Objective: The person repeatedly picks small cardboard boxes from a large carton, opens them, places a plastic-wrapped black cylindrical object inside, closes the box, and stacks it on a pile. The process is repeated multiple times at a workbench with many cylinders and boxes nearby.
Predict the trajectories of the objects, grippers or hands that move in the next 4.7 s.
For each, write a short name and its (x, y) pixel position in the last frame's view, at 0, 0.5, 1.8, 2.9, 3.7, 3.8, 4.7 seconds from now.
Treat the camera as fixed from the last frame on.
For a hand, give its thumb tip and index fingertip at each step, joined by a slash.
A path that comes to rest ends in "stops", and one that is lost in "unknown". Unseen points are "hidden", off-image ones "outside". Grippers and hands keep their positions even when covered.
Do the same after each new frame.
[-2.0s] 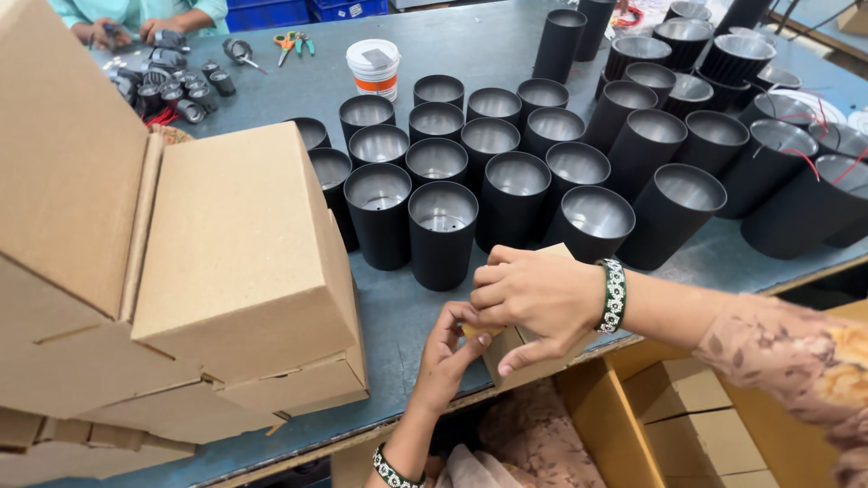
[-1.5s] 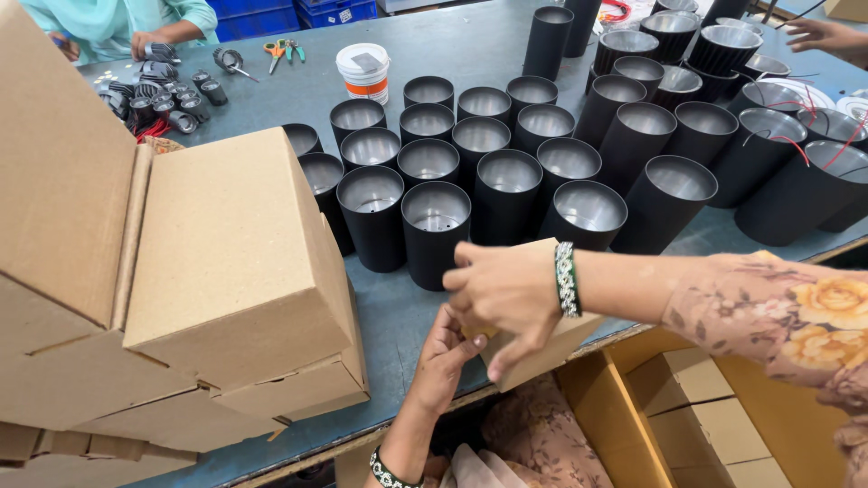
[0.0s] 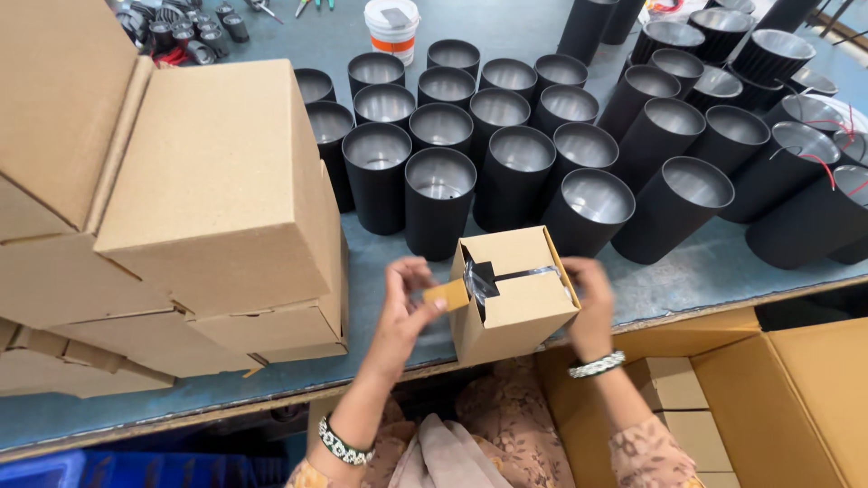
small cardboard box: (510, 296) (510, 295) (466, 278) (460, 279) (463, 283) (463, 285) (465, 299)
clear plastic bag: (477, 282) (483, 289) (461, 258) (467, 244) (497, 244) (498, 249) (491, 254)
left hand: (446, 302)/(432, 269) (496, 265)/(494, 231) (415, 288)/(414, 272) (432, 288)/(408, 255) (474, 257)/(490, 252) (486, 246)/(497, 243) (491, 217)/(487, 208)
right hand: (559, 277)/(565, 259) (487, 376)/(569, 326) (488, 333)/(518, 237) (539, 312)/(528, 275) (522, 269)/(507, 259) (524, 273)/(511, 268) (549, 257)/(536, 251)

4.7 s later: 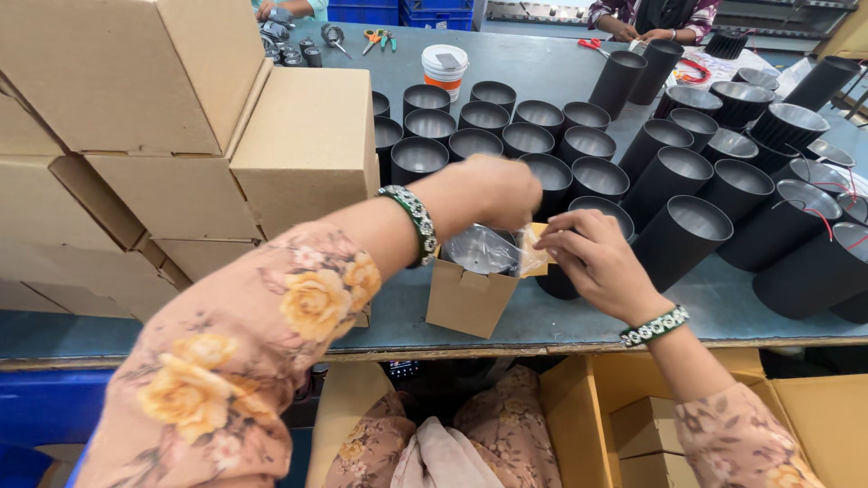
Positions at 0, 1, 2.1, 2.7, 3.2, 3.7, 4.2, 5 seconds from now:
small cardboard box: (477, 282) (477, 279) (520, 320) (651, 383) (614, 303) (619, 241) (611, 210) (566, 295)
clear plastic bag: (505, 249) (508, 251) (526, 287) (734, 362) (629, 281) (628, 215) (616, 188) (582, 284)
black cylinder housing: (480, 253) (482, 256) (554, 196) (517, 251) (534, 240) (554, 191) (546, 153) (546, 153)
black cylinder housing: (458, 190) (458, 190) (458, 190) (458, 190) (458, 190) (458, 190) (458, 190) (510, 191)
black cylinder housing: (418, 165) (418, 165) (418, 165) (418, 165) (418, 165) (418, 165) (418, 165) (446, 162)
black cylinder housing: (548, 183) (548, 183) (548, 183) (548, 183) (548, 183) (564, 147) (575, 128) (575, 128)
black cylinder housing: (599, 220) (599, 220) (599, 220) (599, 220) (599, 220) (604, 161) (602, 165) (599, 171)
black cylinder housing: (597, 186) (597, 186) (597, 186) (597, 186) (597, 186) (611, 149) (627, 138) (627, 138)
black cylinder housing: (528, 142) (528, 142) (528, 142) (528, 142) (528, 142) (528, 129) (526, 115) (526, 115)
left hand: (509, 219)/(506, 214) (494, 255)/(483, 259) (544, 178)/(554, 156) (523, 250)/(529, 239) (555, 301)/(505, 227) (566, 203)/(526, 161) (563, 237)/(542, 192) (521, 219)/(463, 170)
right hand: (554, 254)/(543, 247) (488, 310)/(543, 246) (515, 337)/(544, 299) (655, 404)/(726, 387) (575, 322)/(626, 312) (572, 242)/(660, 251) (567, 213)/(658, 221) (540, 321)/(566, 299)

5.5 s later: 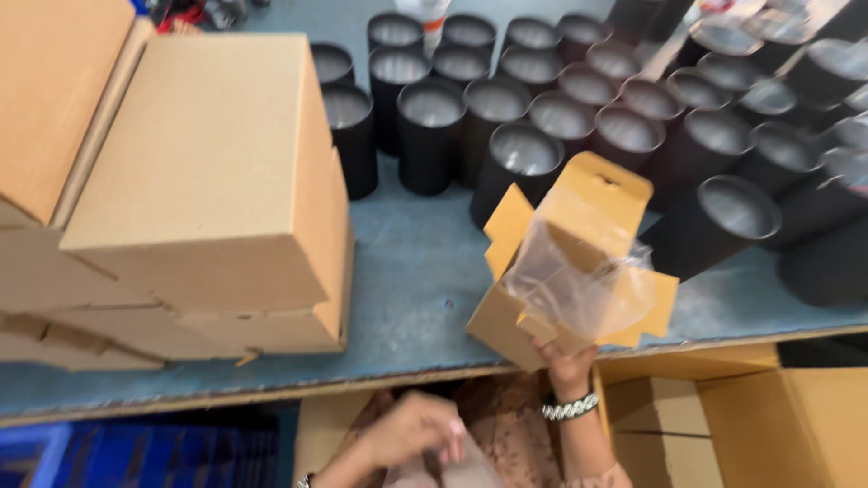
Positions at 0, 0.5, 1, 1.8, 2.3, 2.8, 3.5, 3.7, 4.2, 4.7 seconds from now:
small cardboard box: (559, 291) (577, 303) (587, 319) (517, 318) (509, 312) (503, 302) (496, 296) stops
clear plastic bag: (576, 278) (599, 278) (608, 300) (538, 306) (504, 306) hidden hidden hidden hidden hidden
left hand: (457, 413)/(455, 435) (389, 348)/(383, 343) (390, 353)/(383, 343) (499, 381)/(467, 286) (519, 379)/(499, 310) (513, 382)/(487, 319) (501, 383)/(471, 300) (500, 375)/(474, 293) (485, 357)/(469, 314) (483, 349)/(468, 322)
right hand: (538, 334)/(559, 304) (549, 347)/(574, 321) (554, 358)/(568, 330) (491, 373)/(506, 323) (526, 375)/(528, 309) (624, 307)/(621, 236) (507, 320)/(504, 309) (511, 312)/(509, 303) (502, 354)/(498, 325) (486, 366)/(506, 336)

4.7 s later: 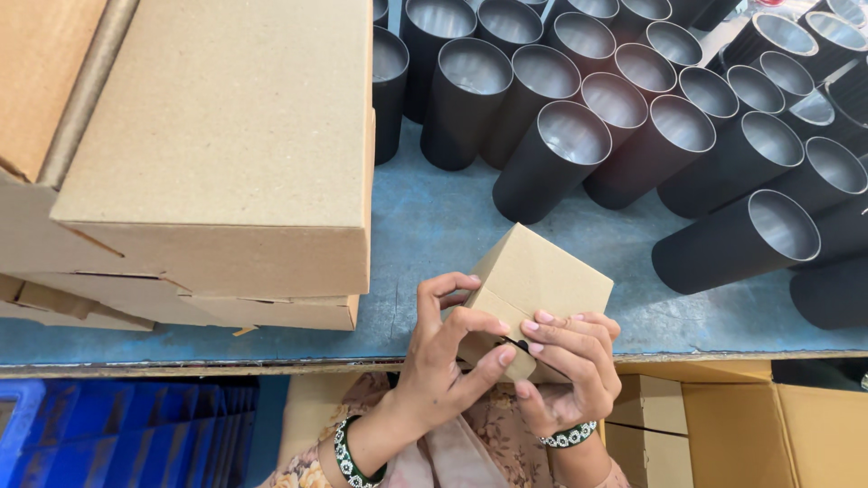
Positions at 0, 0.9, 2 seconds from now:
small cardboard box: (534, 298) (534, 303) (209, 31)
left hand: (509, 352)/(496, 322) (496, 334)/(493, 306) (463, 367)/(463, 360)
right hand: (518, 375)/(539, 344) (519, 332)/(544, 313) (188, 180)/outside

